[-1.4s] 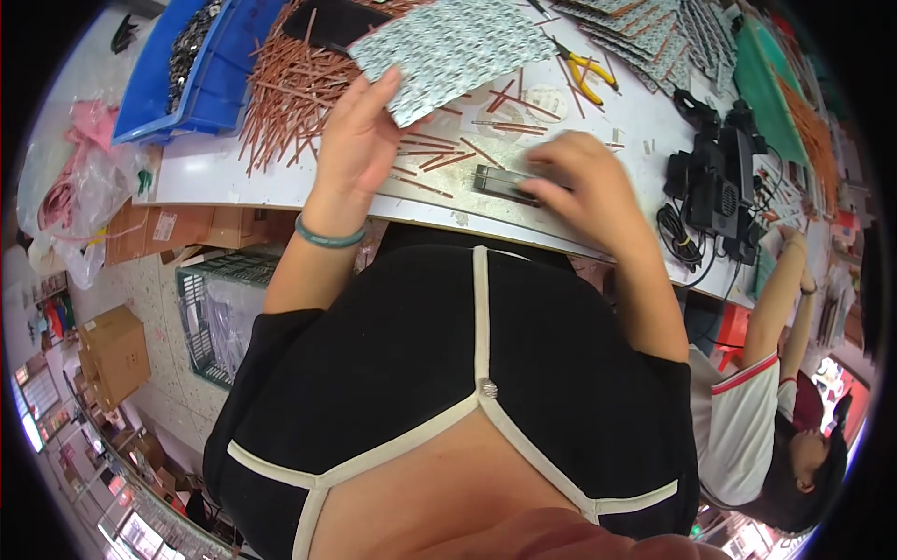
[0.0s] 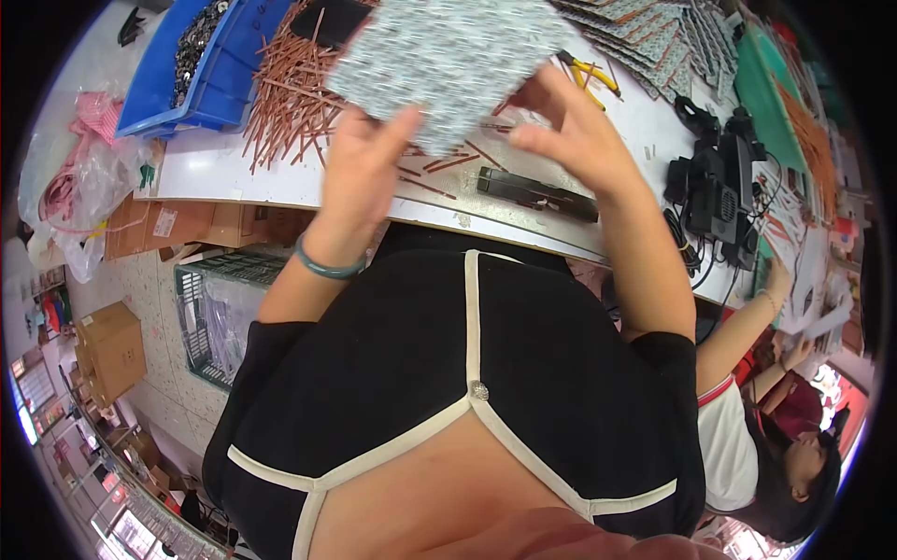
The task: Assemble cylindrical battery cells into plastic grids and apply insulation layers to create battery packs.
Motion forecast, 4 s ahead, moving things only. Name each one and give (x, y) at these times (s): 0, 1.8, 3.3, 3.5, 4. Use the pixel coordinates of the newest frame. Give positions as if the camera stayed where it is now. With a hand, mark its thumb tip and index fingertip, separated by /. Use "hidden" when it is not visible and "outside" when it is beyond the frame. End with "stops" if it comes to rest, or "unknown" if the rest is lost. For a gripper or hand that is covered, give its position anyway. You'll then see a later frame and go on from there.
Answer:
grid panel of round metal cells (snapped into strips and stacked): (448, 63) (539, 67) (574, 167) (570, 159) (570, 180)
left hand: (420, 116)/(414, 79) (481, 98)/(476, 100) (508, 175)/(512, 147) (503, 172)/(495, 156) (502, 181)/(505, 166)
right hand: (505, 124)/(503, 68) (563, 127)/(555, 132) (608, 206)/(611, 182) (600, 194)/(602, 181) (606, 211)/(611, 201)

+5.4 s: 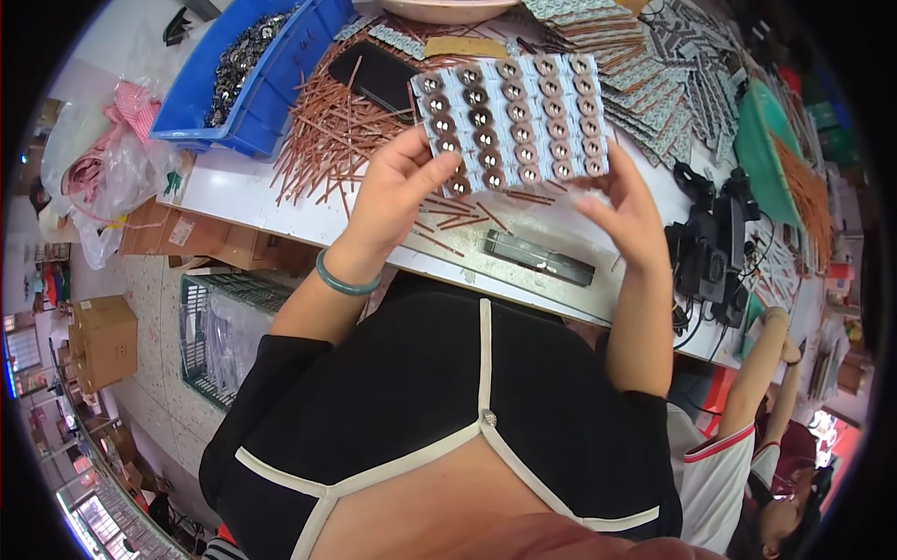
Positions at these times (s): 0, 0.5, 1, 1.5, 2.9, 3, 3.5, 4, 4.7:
grid panel of round metal cells (snapped into strips and stacked): (513, 122) (588, 190) (593, 218) (597, 219) (556, 187) (572, 178) (584, 185) (581, 188) (567, 193)
left hand: (454, 157)/(464, 130) (528, 200)/(536, 189) (528, 157)/(560, 172) (531, 191)/(567, 204) (559, 183)/(560, 145) (573, 205)/(578, 150) (566, 195)/(583, 168) (561, 171)/(570, 159) (556, 145)/(559, 133)
right hand: (576, 188)/(587, 137) (621, 231)/(622, 201) (617, 231)/(613, 200) (606, 228)/(596, 193) (572, 210)/(572, 209) (572, 205)/(582, 191) (585, 207)/(603, 171) (583, 214)/(603, 167) (581, 216)/(590, 197)

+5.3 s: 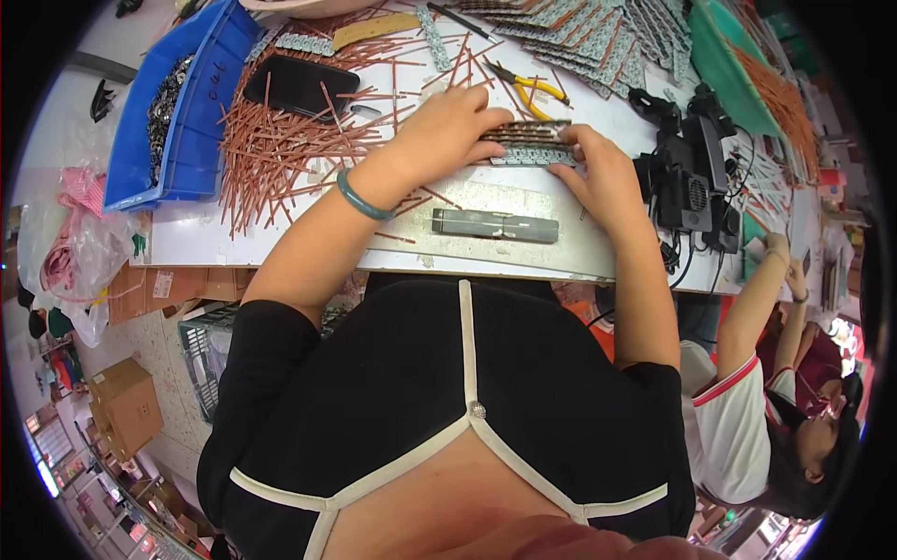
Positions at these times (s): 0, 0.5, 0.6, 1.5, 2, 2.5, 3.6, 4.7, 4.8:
grid panel of round metal cells (snapped into strips and stacked): (530, 141) (521, 145) (519, 145) (517, 146) (516, 137) (522, 141) (524, 136) (532, 214) (532, 214)
left hand: (499, 152)/(505, 121) (496, 163)/(502, 126) (490, 166)/(499, 121) (483, 153)/(493, 130) (490, 151)/(502, 113) (491, 153)/(499, 121) (494, 147)/(510, 114) (521, 164)/(564, 230) (522, 163)/(565, 229)
right hand: (558, 170)/(569, 136) (545, 168)/(554, 130) (544, 168)/(554, 134) (576, 122)/(594, 110) (534, 160)/(533, 129) (552, 168)/(557, 126) (551, 156)/(559, 121) (622, 134)/(530, 162) (622, 133)/(531, 160)

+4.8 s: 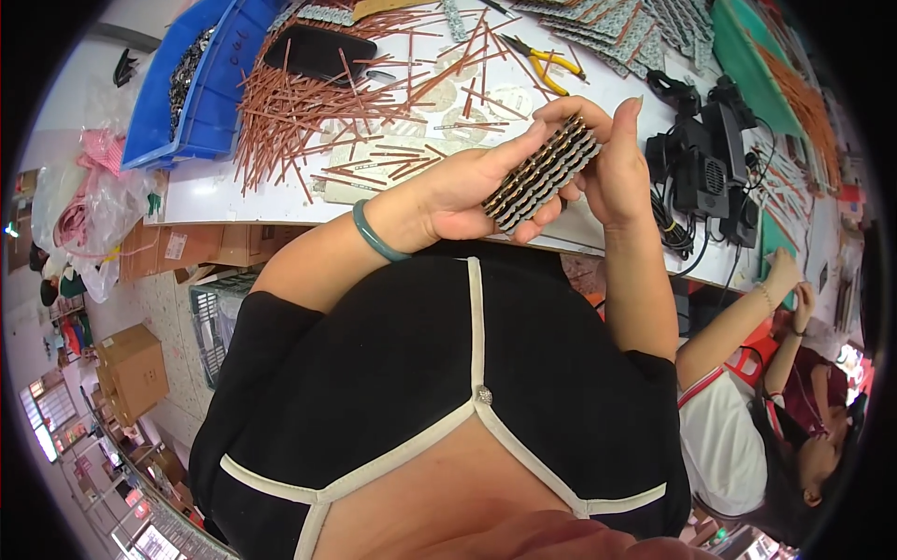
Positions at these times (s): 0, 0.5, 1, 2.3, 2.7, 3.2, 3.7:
grid panel of round metal cells (snapped into strips and stacked): (541, 174) (579, 142) hidden hidden hidden hidden hidden
grid panel of round metal cells with brown edges: hidden outside outside (527, 101) (525, 144) (535, 147) (564, 117)
left hand: (533, 121)/(575, 192) (530, 90)/(553, 127) (516, 120)/(515, 110) (473, 82)/(465, 46) (477, 144)/(470, 120) (473, 142)/(476, 102) unknown
right hand: (637, 98)/(542, 120) (614, 87)/(604, 96) outside/(752, 21) (638, 140)/(651, 74) (578, 184)/(585, 168) (581, 191)/(592, 178) (606, 157)/(609, 149)

